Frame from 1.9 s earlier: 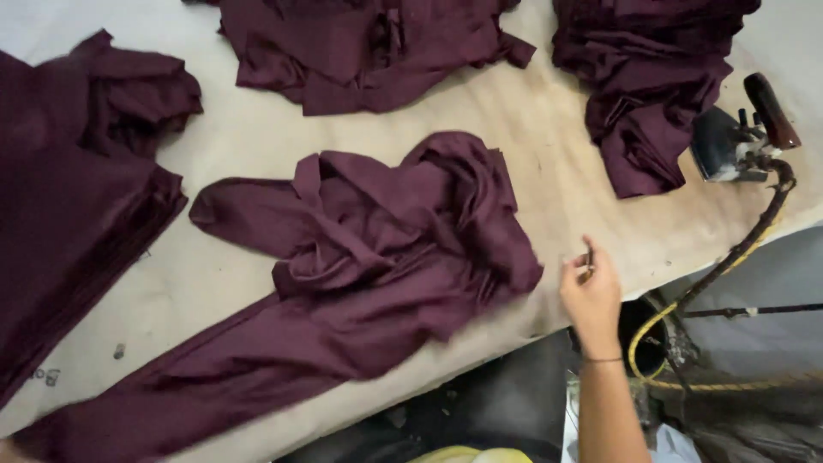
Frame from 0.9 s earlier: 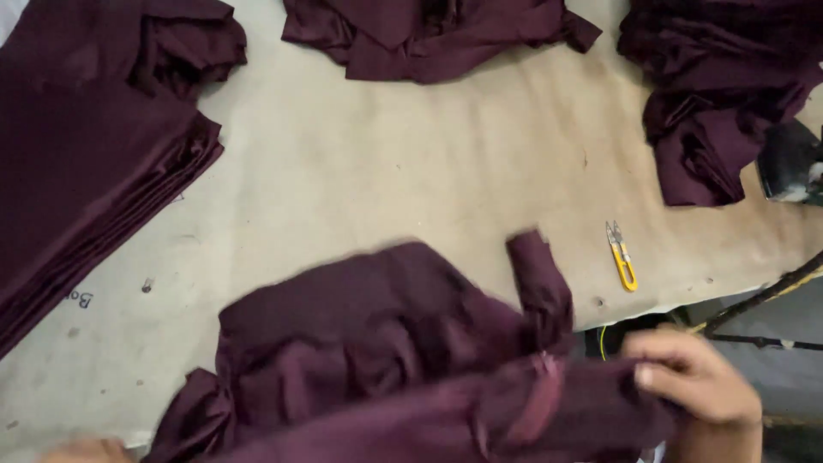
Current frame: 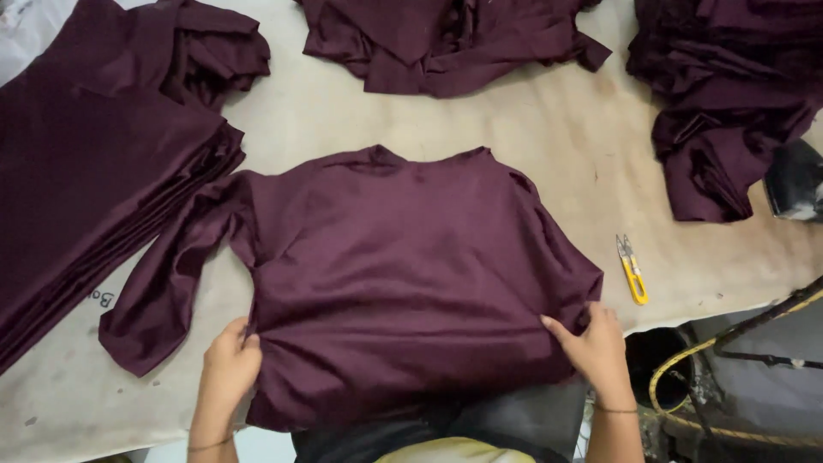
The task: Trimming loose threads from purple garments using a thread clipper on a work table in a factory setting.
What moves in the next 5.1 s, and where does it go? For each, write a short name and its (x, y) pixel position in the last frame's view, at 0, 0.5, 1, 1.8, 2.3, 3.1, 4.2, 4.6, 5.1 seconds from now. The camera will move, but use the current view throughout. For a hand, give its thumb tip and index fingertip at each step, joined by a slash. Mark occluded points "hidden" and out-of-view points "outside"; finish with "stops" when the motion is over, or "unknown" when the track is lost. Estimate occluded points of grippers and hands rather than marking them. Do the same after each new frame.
purple satin blouse: (411, 286) (415, 287) (393, 317) (391, 327) (374, 344) (360, 337) (358, 335) (369, 333) (339, 326)
yellow thread clipper: (631, 269) (631, 269) (631, 269) (622, 263) (561, 267) (444, 259) (440, 287) (581, 239) (608, 255)
left hand: (252, 339)/(258, 321) (254, 288)/(229, 267) (189, 281)/(178, 279) (416, 248)/(408, 238) (410, 287)/(417, 291) (425, 287)/(423, 284) (424, 283)/(428, 278) (275, 287)/(278, 293) (391, 317)/(392, 328)
right hand: (545, 320)/(582, 317) (574, 245)/(607, 226) (564, 293)/(572, 286) (609, 274)/(631, 262) (540, 275)/(552, 265) (431, 270)/(435, 274) (447, 295)/(451, 289) (573, 245)/(590, 238) (444, 291)/(449, 276)

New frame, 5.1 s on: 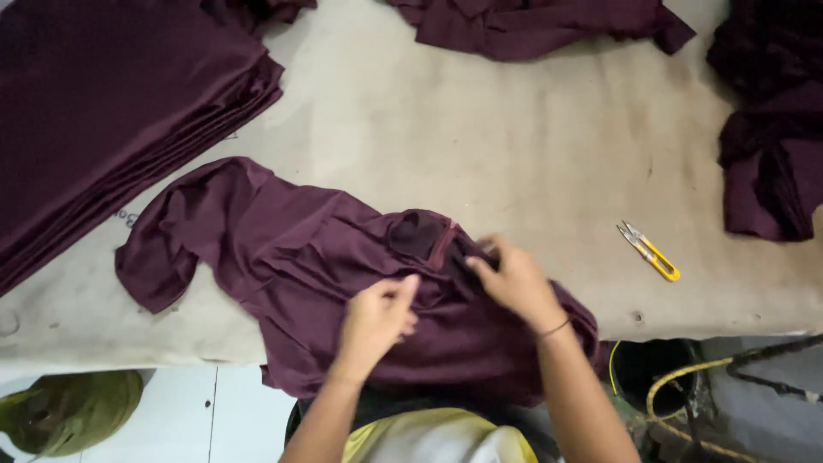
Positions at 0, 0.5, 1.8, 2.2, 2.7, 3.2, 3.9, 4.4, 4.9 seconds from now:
purple satin blouse: (360, 283) (346, 295) (359, 289) (359, 283) (347, 284) (335, 294) (324, 294) (345, 314) (385, 283)
yellow thread clipper: (649, 251) (649, 251) (649, 251) (640, 250) (532, 308) (487, 316) (569, 242) (617, 256) (617, 256)
left hand: (412, 282)/(410, 293) (425, 306)/(420, 297) (425, 306)/(440, 303) (429, 295)/(438, 305) (437, 300)/(452, 299) (430, 308)/(448, 305) (422, 306)/(438, 303) (498, 371)/(504, 363) (396, 345)/(386, 326)
right hand: (469, 265)/(476, 250) (431, 319)/(437, 238) (523, 212)/(542, 171) (639, 263)/(653, 255) (532, 322)/(521, 274) (478, 328)/(487, 286) (572, 257)/(563, 234) (485, 257)/(495, 206) (521, 187)/(515, 188)

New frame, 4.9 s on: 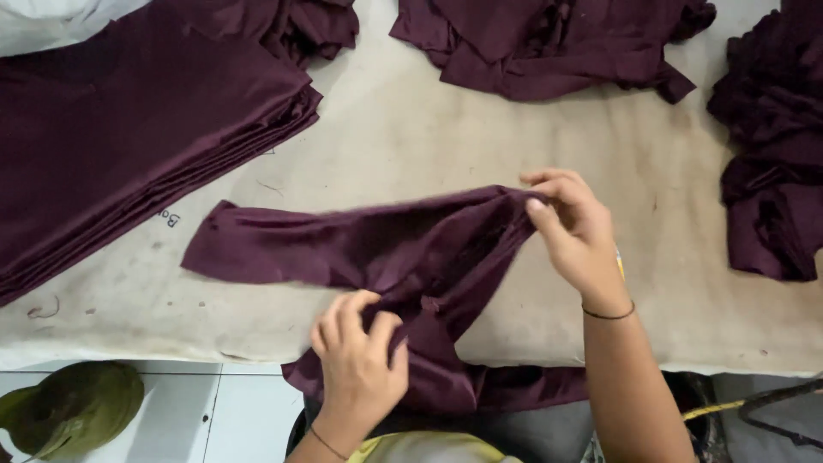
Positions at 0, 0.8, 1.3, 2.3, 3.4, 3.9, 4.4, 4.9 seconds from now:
purple satin blouse: (405, 277) (483, 229) (466, 275) (414, 245) (197, 110) (71, 57) (137, 103) (137, 103)
left hand: (407, 347)/(399, 327) (263, 226)/(216, 224) (174, 168)/(168, 147) (273, 281)/(277, 278) unknown
right hand: (531, 201)/(526, 202) outside (700, 103)/(716, 96) (572, 240)/(567, 246) outside outside (333, 76)/(346, 46) (518, 89)/(540, 66)

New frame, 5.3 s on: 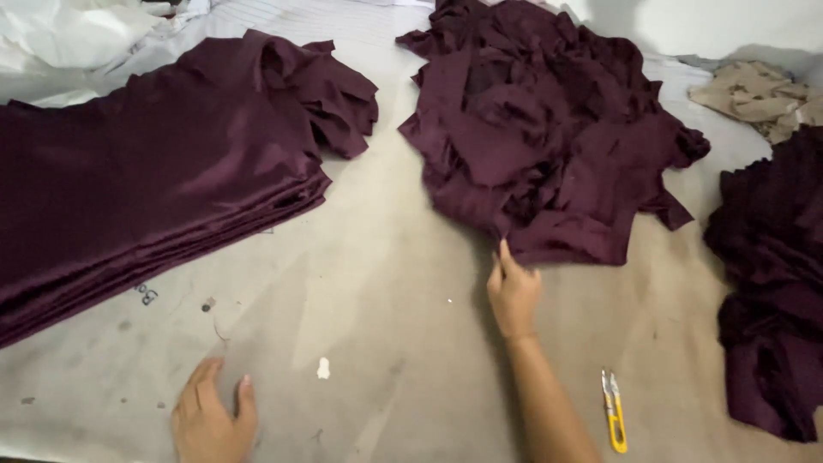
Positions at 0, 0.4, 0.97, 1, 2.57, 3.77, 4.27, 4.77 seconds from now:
yellow thread clipper: (613, 412) (613, 412) (613, 412) (613, 412) outside (575, 440) outside outside
purple satin blouse: (547, 219) (526, 377) (454, 398) (451, 400) (751, 211) (378, 360) (387, 376) (400, 411)
bunch of purple garments: (508, 135) (469, 246) (452, 253) (452, 253) (498, 221) (534, 262) stops
left hand: (243, 377)/(215, 361) (413, 377)/(377, 325) (210, 458)/(168, 444) outside/(161, 460) (486, 220)/(468, 179) (474, 426)/(478, 405) (459, 438)/(469, 428) outside/(455, 460)
right hand: (498, 258)/(501, 241) (421, 461)/(412, 436) (631, 381)/(673, 363) (645, 383)/(689, 369) (807, 313)/(813, 336) (543, 417)/(545, 412) outside outside

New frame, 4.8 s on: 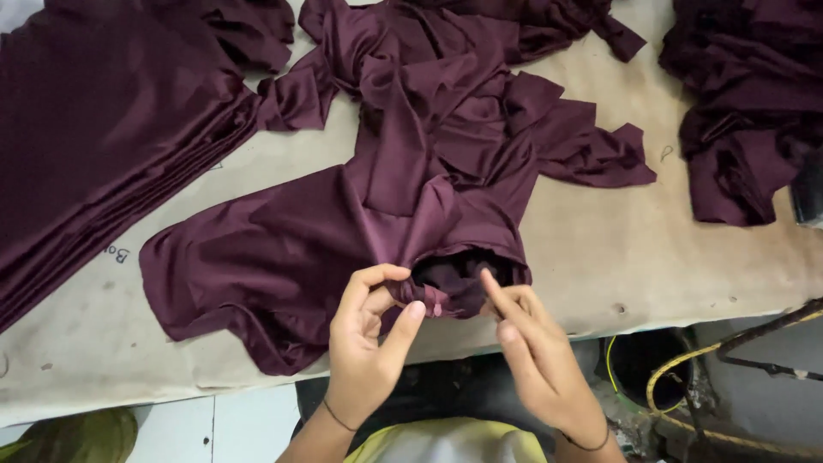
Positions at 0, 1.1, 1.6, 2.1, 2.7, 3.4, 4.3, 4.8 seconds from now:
yellow thread clipper: (496, 309) (500, 292) (506, 293) (513, 295) (456, 305) (450, 313) (496, 318) (490, 263)
left hand: (421, 305)/(409, 279) (414, 321)/(385, 236) (413, 294)/(420, 287) (416, 306)/(435, 307) (413, 308)/(434, 296) (406, 304)/(419, 283) (376, 311)/(393, 290) (257, 368)/(262, 384)
right hand: (497, 329)/(481, 278) (449, 318)/(443, 255) (460, 257)/(494, 286) (496, 292)/(492, 242) (463, 314)/(463, 295) (454, 324)/(455, 298) (450, 335)/(444, 271) (452, 281)/(452, 280)

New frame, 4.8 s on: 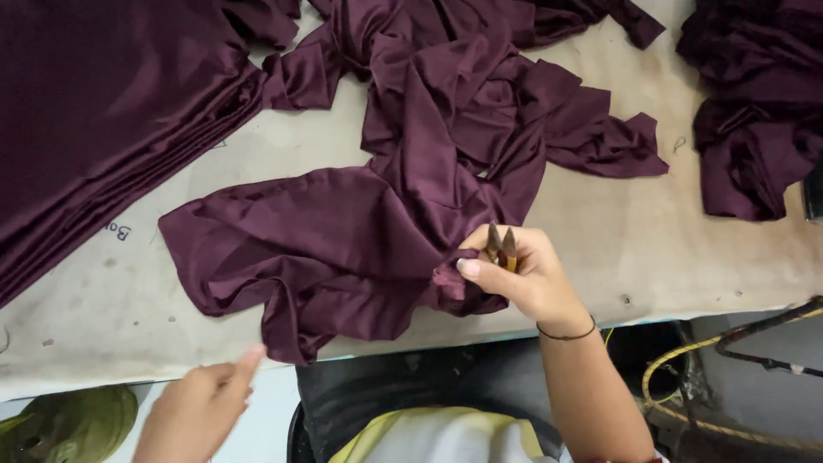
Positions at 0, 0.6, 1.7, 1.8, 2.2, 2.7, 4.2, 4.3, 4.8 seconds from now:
yellow thread clipper: (502, 250) (530, 308) (542, 299) (546, 331) (527, 338) (533, 333) (530, 295) (531, 302) (510, 387)
left hand: (262, 349)/(265, 366) (439, 286)/(443, 297) (479, 293)/(479, 301) (483, 292)/(485, 299) (491, 297)/(496, 304) (477, 287)/(481, 293) (362, 364)/(357, 339) (439, 342)/(425, 307) (431, 328)/(425, 315)
right hand: (462, 266)/(463, 266) (471, 303)/(484, 266) (537, 308)/(512, 259) (520, 337)/(512, 311) (506, 347)/(502, 326) (519, 340)/(510, 315) (477, 286)/(489, 285) (476, 286)/(489, 287) (501, 341)/(486, 331)

